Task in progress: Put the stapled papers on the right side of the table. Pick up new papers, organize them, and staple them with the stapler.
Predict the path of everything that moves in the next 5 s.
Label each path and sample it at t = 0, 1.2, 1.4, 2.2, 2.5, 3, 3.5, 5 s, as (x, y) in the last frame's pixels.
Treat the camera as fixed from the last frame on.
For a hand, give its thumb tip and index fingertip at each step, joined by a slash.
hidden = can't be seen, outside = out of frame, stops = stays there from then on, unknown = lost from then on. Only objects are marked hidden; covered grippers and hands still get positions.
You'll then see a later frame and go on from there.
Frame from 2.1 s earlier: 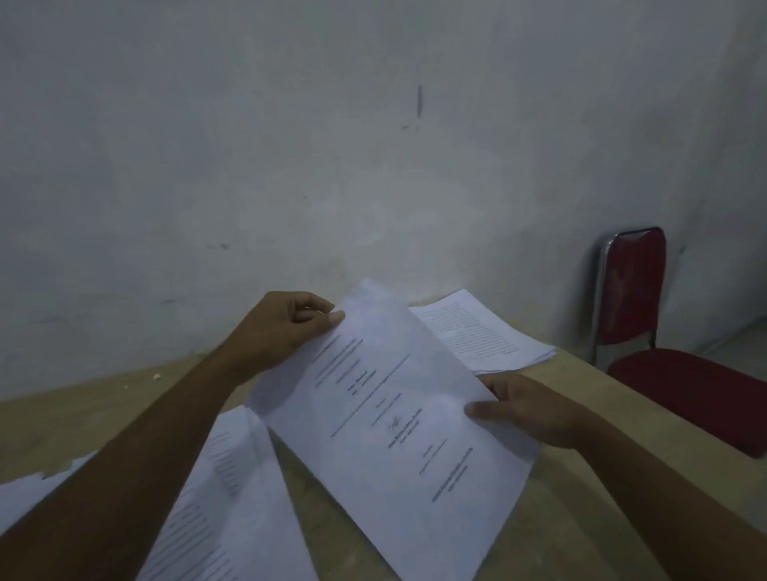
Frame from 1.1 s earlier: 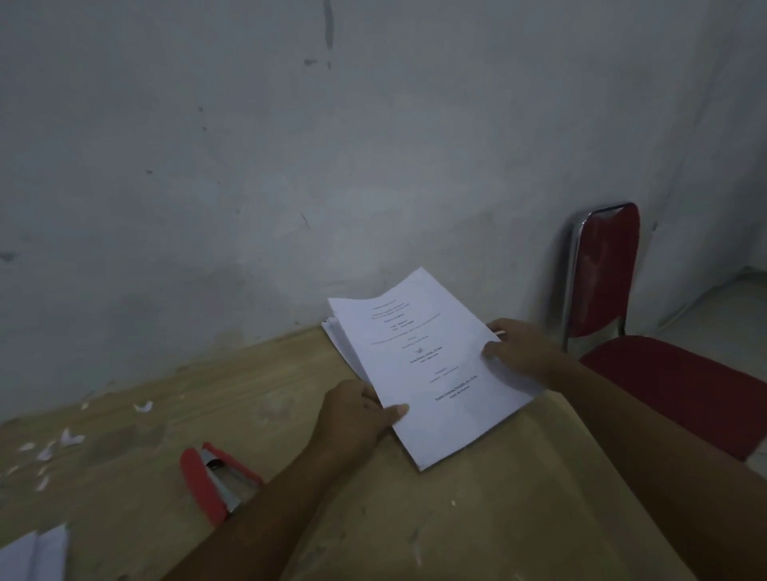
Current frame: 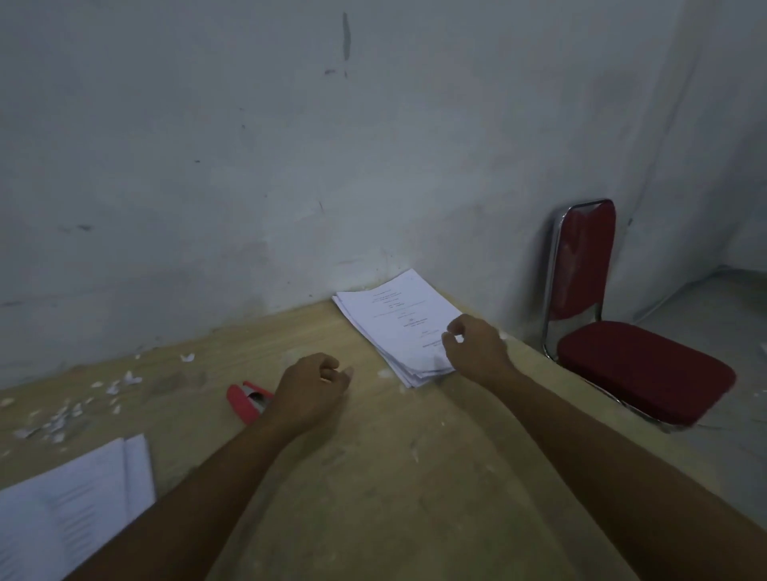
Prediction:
paper set with dense printed text: (60, 515) outside outside outside (89, 555) outside outside outside
red stapler: (249, 401) (249, 401) (249, 401) (249, 401) (249, 401) (249, 401) (249, 401) (123, 429)
left hand: (351, 365)/(338, 362) outside outside outside outside outside (59, 488)/(59, 515) (78, 520)/(95, 532)
right hand: (446, 331)/(450, 329) outside outside (91, 499)/(105, 493) (154, 471)/(153, 464) (212, 511)/(215, 491) (193, 535)/(187, 516) (125, 384)/(117, 426)

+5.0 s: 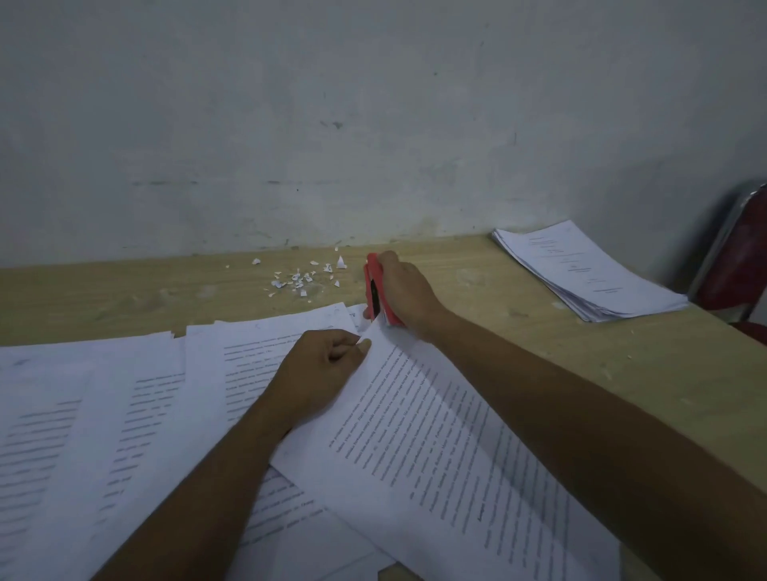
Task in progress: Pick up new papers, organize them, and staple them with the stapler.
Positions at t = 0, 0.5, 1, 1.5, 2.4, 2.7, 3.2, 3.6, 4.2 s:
paper set with dense printed text: (443, 455) (442, 458) (443, 457) (445, 445) (447, 410) (485, 392) (605, 294) (624, 257) (576, 270)
red stapler: (379, 289) (362, 293) (380, 278) (450, 291) (464, 306) stops
left hand: (367, 340)/(371, 354) (368, 341)/(372, 354) (365, 338)/(366, 356) (365, 339)/(369, 353) (370, 297)/(375, 301) (389, 279)/(396, 290) (548, 298)/(546, 307) (579, 280)/(575, 280) (550, 271)/(541, 277)
right hand: (385, 254)/(366, 287) (364, 255)/(357, 307) (390, 249)/(370, 281) (441, 292)/(456, 300) (476, 343)/(463, 345) (544, 354)/(534, 361) (670, 293)/(649, 302) (682, 267)/(673, 272) (621, 269)/(621, 267)

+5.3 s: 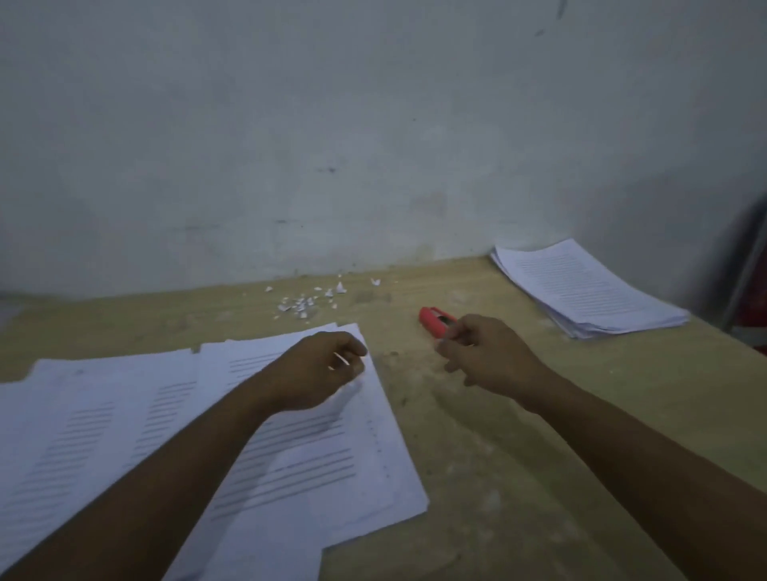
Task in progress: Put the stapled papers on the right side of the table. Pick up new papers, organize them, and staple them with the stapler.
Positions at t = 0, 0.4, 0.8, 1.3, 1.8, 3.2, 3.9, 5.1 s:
paper set with text and bold subheading: (300, 443) (275, 441) (271, 443) (299, 411) (294, 359) (378, 431) (387, 458) (385, 463)
red stapler: (440, 323) (440, 323) (440, 323) (440, 323) (440, 323) (440, 323) (428, 321) (359, 324)
left hand: (361, 363)/(367, 356) (244, 427)/(209, 366) (243, 425)/(196, 370) (197, 347)/(202, 350) (201, 294)/(213, 291) (295, 336)/(296, 333) (334, 354)/(324, 381) (334, 366)/(344, 371)
right hand: (436, 341)/(442, 341) (316, 378)/(337, 371) (316, 381)/(323, 383) (337, 335)/(333, 340) (360, 315)/(352, 292) (423, 381)/(400, 356) (407, 319)/(439, 311) (367, 277)/(353, 326)

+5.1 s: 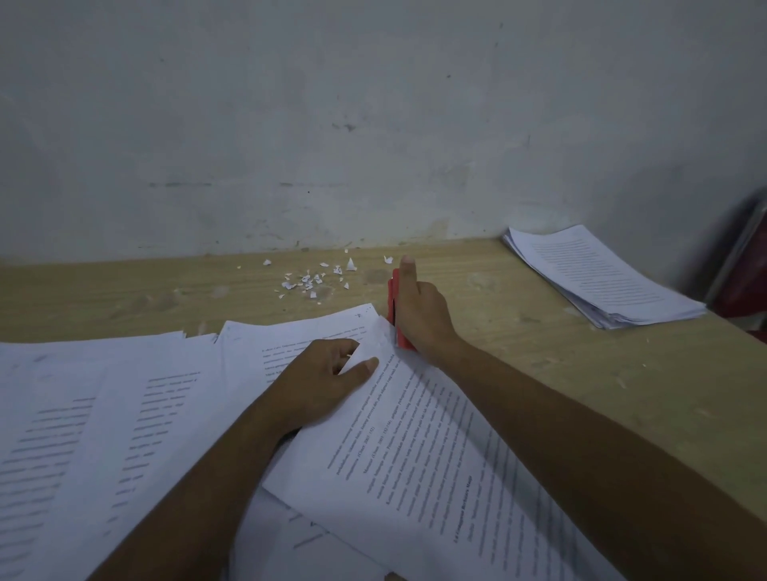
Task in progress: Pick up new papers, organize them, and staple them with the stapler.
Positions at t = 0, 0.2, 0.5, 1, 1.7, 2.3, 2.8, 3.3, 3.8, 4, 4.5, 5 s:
paper set with text and bold subheading: (443, 467) (446, 468) (448, 468) (450, 468) (439, 480) (442, 485) (443, 483) (439, 480) (434, 470) (432, 470) (430, 469) (426, 463)
red stapler: (398, 308) (397, 306) (401, 304) (437, 322) (439, 336) (448, 340) (449, 335) (436, 336) (419, 361) (417, 361) (409, 368) (399, 361)
left hand: (377, 356)/(385, 361) (380, 359)/(388, 362) (378, 359)/(384, 357) (379, 351)/(377, 351) (390, 350)/(391, 350) (398, 381)/(390, 374) (400, 387)/(395, 361) (380, 340)/(372, 376) (367, 331)/(344, 368) (364, 330)/(346, 372) (365, 330)/(350, 368) (363, 331)/(335, 361)
right hand: (410, 256)/(392, 310) (408, 253)/(392, 312) (409, 249)/(389, 300) (417, 345)/(418, 332) (414, 363)/(419, 346) (419, 370)/(422, 351) (419, 357)/(424, 348) (410, 347)/(412, 319) (409, 368)/(399, 355) (403, 369)/(394, 351) (395, 367)/(394, 367) (381, 361)/(384, 363)

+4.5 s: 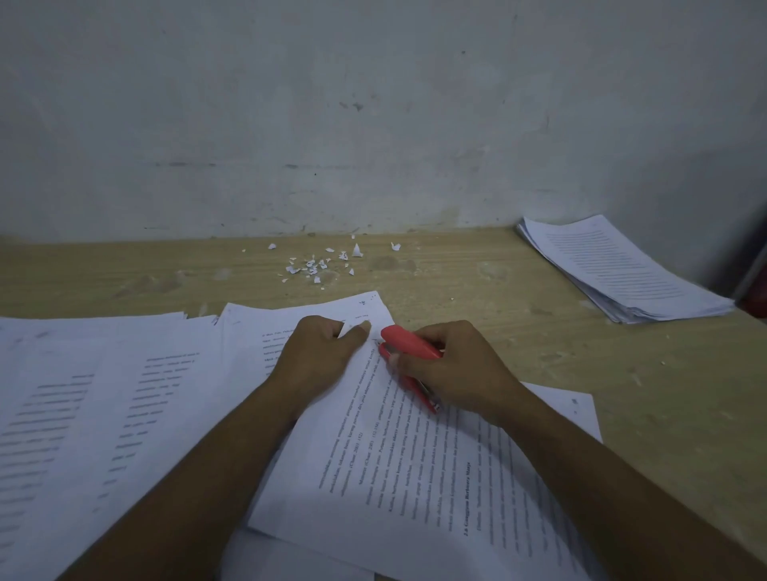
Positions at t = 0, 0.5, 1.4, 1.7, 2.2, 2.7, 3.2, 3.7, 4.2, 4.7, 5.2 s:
red stapler: (410, 356) (400, 348) (398, 344) (402, 352) (411, 361) (434, 358) (449, 318) (455, 323) stops
left hand: (367, 317)/(350, 354) (364, 317)/(334, 347) (371, 320)/(341, 349) (368, 320)/(360, 351) (371, 323)/(358, 355) (367, 318)/(352, 351) (371, 324)/(362, 349) (376, 326)/(361, 356) (377, 328)/(374, 353) (383, 321)/(379, 333) (380, 328)/(365, 310)
right hand: (395, 355)/(395, 355) (382, 348)/(385, 351) (378, 343)/(386, 351) (386, 341)/(387, 361) (389, 339)/(383, 356) (411, 326)/(407, 359) (439, 325)/(443, 305) (380, 333)/(379, 329) (387, 330)/(381, 333) (398, 291)/(394, 296) (341, 232)/(341, 238)

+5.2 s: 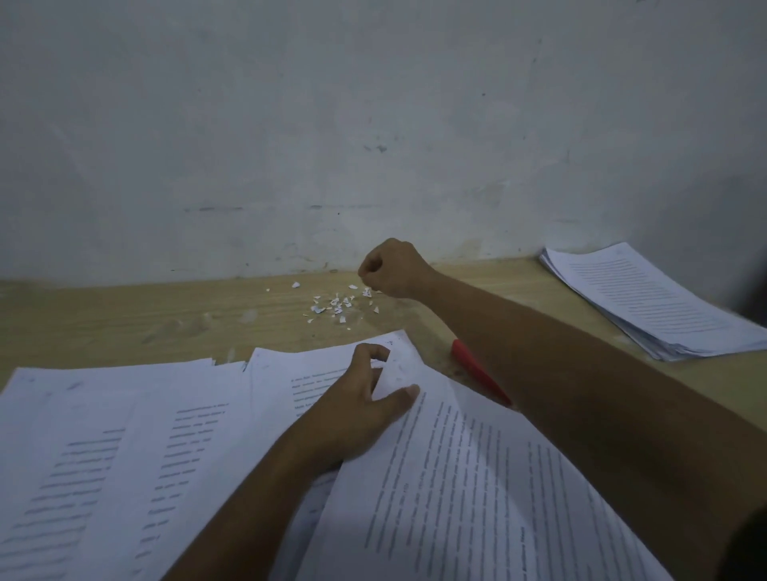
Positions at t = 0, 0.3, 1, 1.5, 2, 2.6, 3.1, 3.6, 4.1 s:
paper set with text and bold subheading: (473, 509) (492, 492) (485, 505) (488, 511) (488, 513) (488, 510) (491, 508) (509, 474) (611, 348)
red stapler: (477, 368) (477, 368) (473, 348) (445, 321) (422, 329) (438, 315) (473, 324) (512, 331) hidden
left hand: (415, 376)/(397, 356) (408, 389)/(406, 378) (401, 374)/(402, 378) (408, 380)/(408, 385) (407, 382)/(407, 381) (408, 382)/(409, 376) (417, 388)/(417, 379) (429, 352)/(432, 345) (499, 262)/(496, 267)
right hand: (367, 272)/(367, 278) (397, 268)/(416, 283) (459, 336)/(477, 355) (455, 272)/(427, 321) (427, 274)/(401, 327) (449, 277)/(418, 311) (466, 321)/(479, 324) (526, 346)/(540, 388) (704, 371)/(686, 366)

